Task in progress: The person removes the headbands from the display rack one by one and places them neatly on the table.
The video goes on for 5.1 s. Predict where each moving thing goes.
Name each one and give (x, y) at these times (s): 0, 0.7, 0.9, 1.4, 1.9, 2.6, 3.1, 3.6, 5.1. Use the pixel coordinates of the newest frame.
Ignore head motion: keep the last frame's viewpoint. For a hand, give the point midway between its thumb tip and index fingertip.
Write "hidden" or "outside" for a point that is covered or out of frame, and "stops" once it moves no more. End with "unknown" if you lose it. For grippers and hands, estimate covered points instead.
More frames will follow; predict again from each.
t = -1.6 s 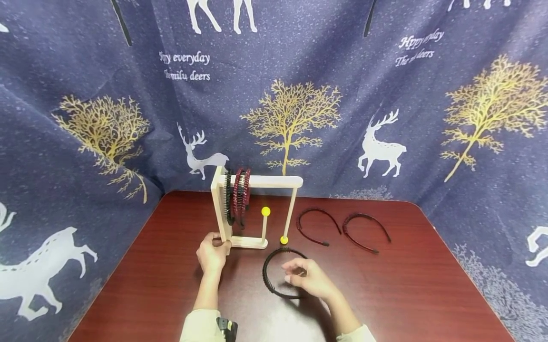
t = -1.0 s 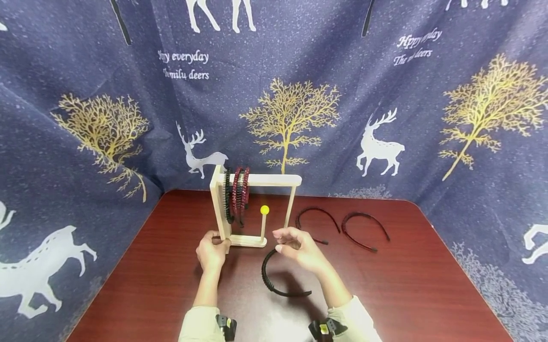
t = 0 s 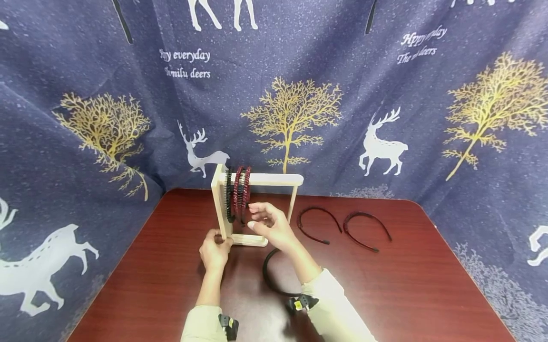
dark red toothed headband: (247, 190) (247, 191) (250, 191) (251, 187) (257, 182) (281, 180) (298, 179) (313, 186) (330, 242)
right hand: (249, 216) (243, 218) (248, 218) (249, 213) (257, 211) (280, 208) (296, 207) (312, 212) (336, 267)

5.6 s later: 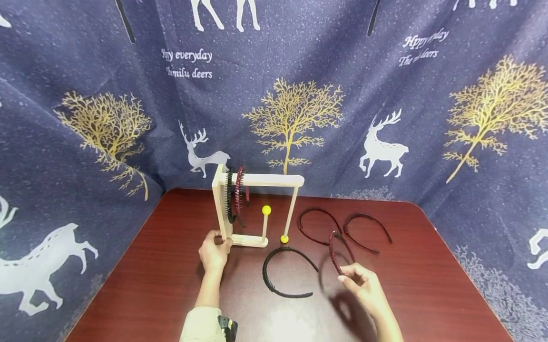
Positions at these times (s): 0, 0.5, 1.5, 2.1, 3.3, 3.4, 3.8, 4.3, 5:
dark red toothed headband: (339, 254) (340, 261) (336, 271) stops
right hand: (340, 277) (337, 284) (327, 295) (322, 287) (291, 237) (288, 235) (272, 225) (257, 215) (242, 212)

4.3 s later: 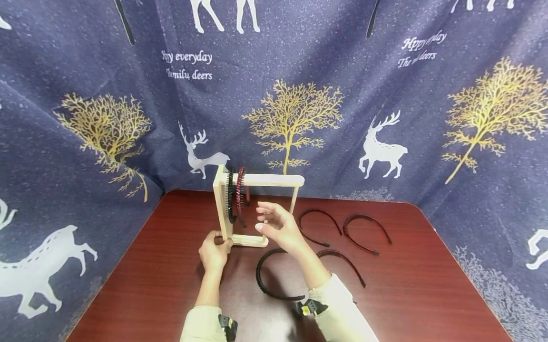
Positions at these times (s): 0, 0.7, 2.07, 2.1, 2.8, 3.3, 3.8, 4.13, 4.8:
dark red toothed headband: (241, 194) (241, 194) (256, 188) (258, 188) (287, 185) (311, 184) (334, 190) (349, 196) (368, 218)
right hand: (257, 216) (242, 213) (256, 214) (258, 214) (284, 215) (306, 214) (327, 221) (341, 227) (363, 247)

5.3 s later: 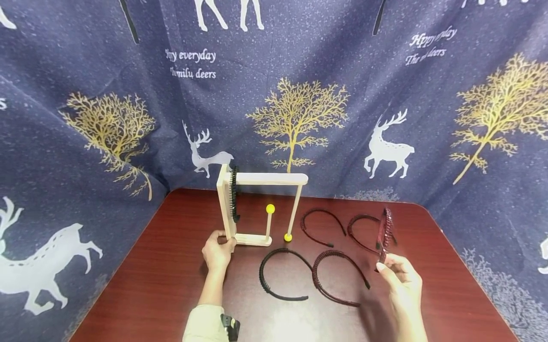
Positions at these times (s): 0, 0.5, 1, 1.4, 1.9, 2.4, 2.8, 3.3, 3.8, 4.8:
dark red toothed headband: (385, 236) (402, 248) (406, 257) (400, 264) (397, 273) (396, 279) (397, 276) (392, 278) (391, 284) (393, 284)
right hand: (381, 263) (399, 271) (402, 284) (398, 288) (390, 297) (387, 299) (385, 292) (376, 290) (369, 281) (329, 254)

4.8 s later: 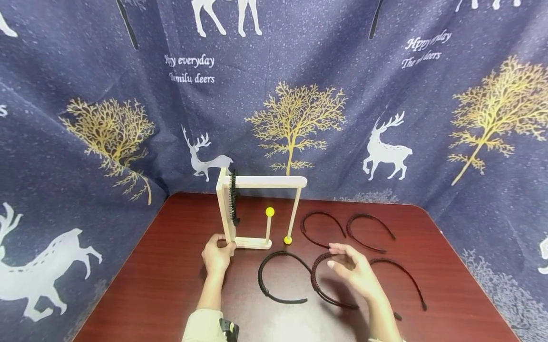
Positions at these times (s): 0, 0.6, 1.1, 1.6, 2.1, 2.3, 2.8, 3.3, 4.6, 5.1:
black toothed headband: (234, 198) (234, 198) (234, 198) (234, 198) (234, 198) (234, 198) (234, 198) (241, 196) (268, 182) (293, 182)
right hand: (329, 256) (303, 248) (281, 244) (270, 235) (256, 226) (251, 223) (239, 217) (242, 221) (267, 212) (287, 212)

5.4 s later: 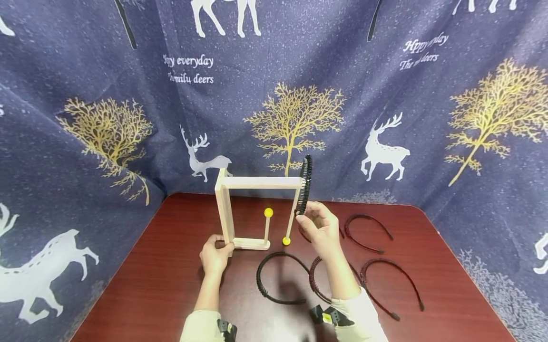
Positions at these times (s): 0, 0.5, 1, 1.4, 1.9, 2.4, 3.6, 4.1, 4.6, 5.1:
black toothed headband: (305, 185) (327, 188) (339, 198) (359, 205) (382, 215) (408, 226) (431, 242) (427, 242) (421, 240) (418, 246)
right hand: (299, 213) (321, 214) (339, 223) (359, 230) (379, 238) (401, 246) (422, 252) (416, 250) (409, 249) (401, 252)

